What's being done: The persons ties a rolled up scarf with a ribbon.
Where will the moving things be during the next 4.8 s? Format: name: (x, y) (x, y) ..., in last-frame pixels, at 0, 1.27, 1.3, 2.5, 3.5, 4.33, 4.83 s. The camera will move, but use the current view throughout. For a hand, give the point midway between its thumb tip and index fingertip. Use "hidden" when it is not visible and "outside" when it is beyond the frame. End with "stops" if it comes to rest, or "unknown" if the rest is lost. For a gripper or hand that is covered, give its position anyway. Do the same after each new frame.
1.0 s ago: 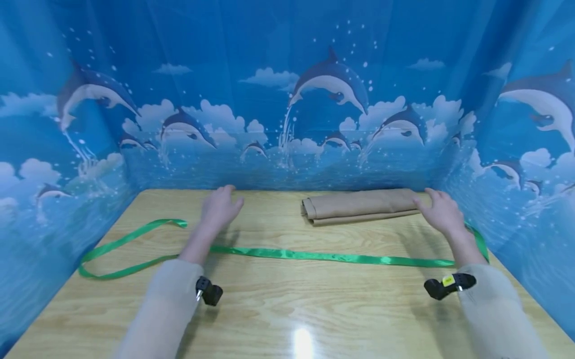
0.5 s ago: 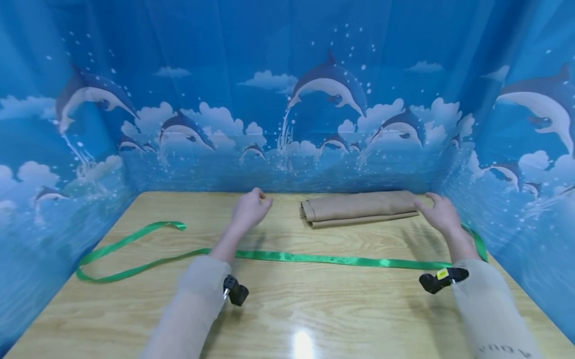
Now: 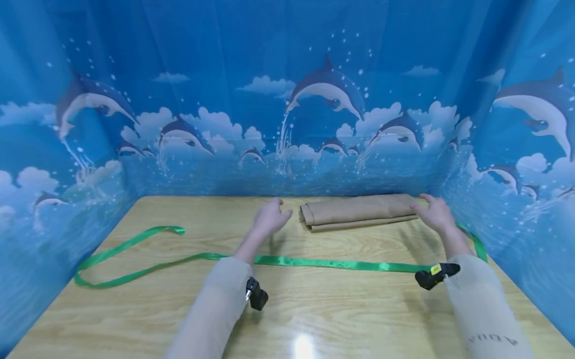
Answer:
left hand: (287, 206) (309, 216) (309, 216) (318, 218) (313, 219) (310, 228) (313, 232)
right hand: (416, 197) (410, 205) (410, 206) (405, 218) (400, 214) stops

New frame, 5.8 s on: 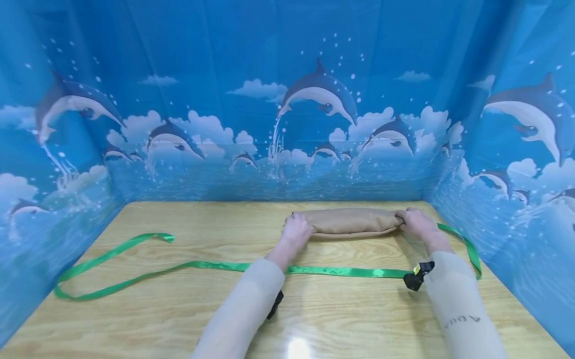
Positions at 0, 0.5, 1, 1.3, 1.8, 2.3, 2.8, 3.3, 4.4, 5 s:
rolled-up tan scarf: (349, 222) (351, 223) (349, 221) (347, 220) (345, 220) (338, 220) (328, 219) (317, 220) (300, 231) (293, 241)
left hand: (302, 231) (296, 225) (293, 221) (288, 215) (284, 214) (276, 210) (265, 211) (252, 211) (242, 203) (245, 201)
right hand: (398, 221) (400, 217) (400, 215) (399, 212) (398, 212) (393, 213) (386, 212) (375, 213) (354, 235) (344, 252)

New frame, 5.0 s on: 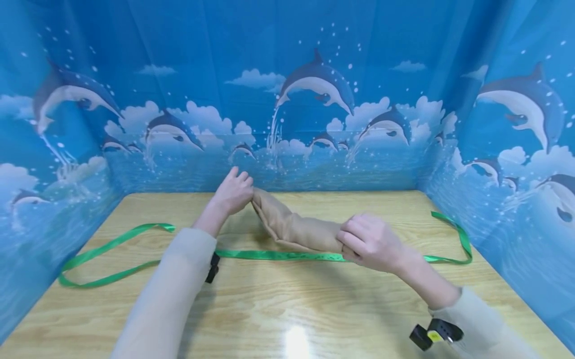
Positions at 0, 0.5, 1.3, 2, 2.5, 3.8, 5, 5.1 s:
rolled-up tan scarf: (293, 229) (287, 238) (283, 240) (283, 242) (289, 244) (290, 254) (287, 259) (286, 260)
left hand: (245, 191) (251, 190) (258, 187) (270, 185) (278, 184) (274, 197) (268, 201) (269, 202)
right hand: (342, 238) (326, 255) (300, 274) (283, 295) (288, 298) (281, 319) (281, 335) (280, 336)

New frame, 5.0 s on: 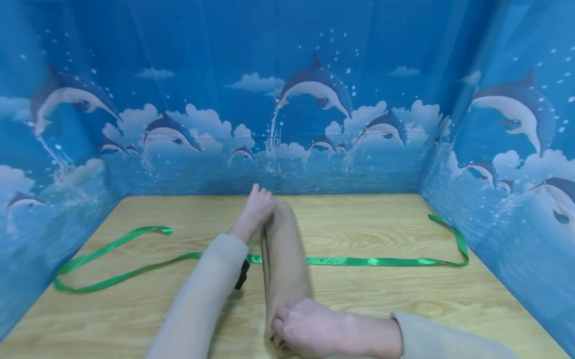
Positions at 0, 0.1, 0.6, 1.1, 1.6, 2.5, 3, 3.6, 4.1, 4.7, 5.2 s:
left hand: (268, 204) (268, 205) (265, 207) (257, 209) (240, 230) (216, 252) (207, 256) (207, 251) (213, 248) (218, 247) (214, 253)
right hand: (282, 338) (281, 340) (282, 329) (303, 276) (324, 258) (355, 260) (369, 264) (367, 260) (364, 252) (365, 249) (365, 244)

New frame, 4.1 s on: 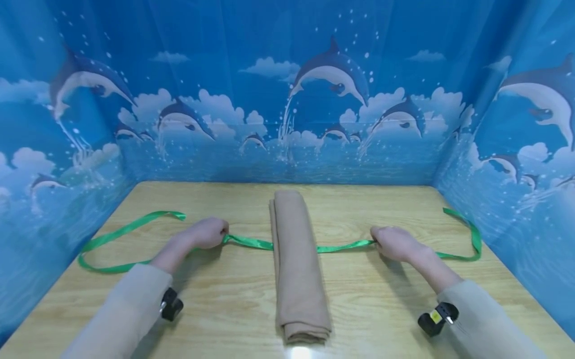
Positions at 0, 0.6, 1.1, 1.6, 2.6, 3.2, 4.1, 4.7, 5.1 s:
left hand: (225, 235) (230, 235) (226, 241) (230, 242) (206, 232) (218, 224) (231, 202) (243, 197) (250, 196)
right hand: (375, 244) (377, 242) (377, 237) (378, 238) (385, 235) (380, 219) (370, 205) (353, 205) (343, 201)

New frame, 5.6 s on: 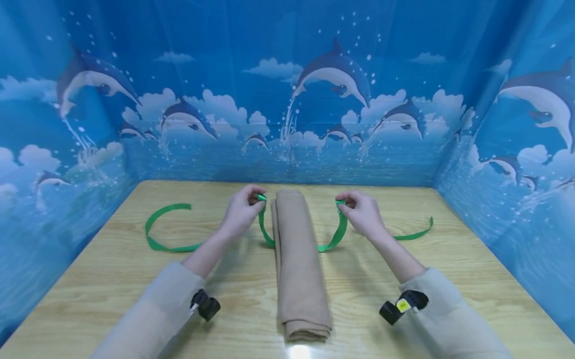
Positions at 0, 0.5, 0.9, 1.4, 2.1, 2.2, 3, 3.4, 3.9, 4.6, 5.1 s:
green satin ribbon: (269, 239) (272, 237) (276, 230) (280, 230) (287, 224) (287, 224) (289, 223) (291, 222) (296, 219) (304, 217) (301, 219)
left hand: (264, 197) (276, 196) (285, 195) (295, 197) (306, 197) (307, 198) (305, 200) (303, 203) (300, 207) (296, 212) (283, 214)
right hand: (337, 202) (326, 206) (313, 209) (305, 210) (300, 202) (300, 202) (298, 207) (298, 205) (300, 207) (309, 207) (317, 211)

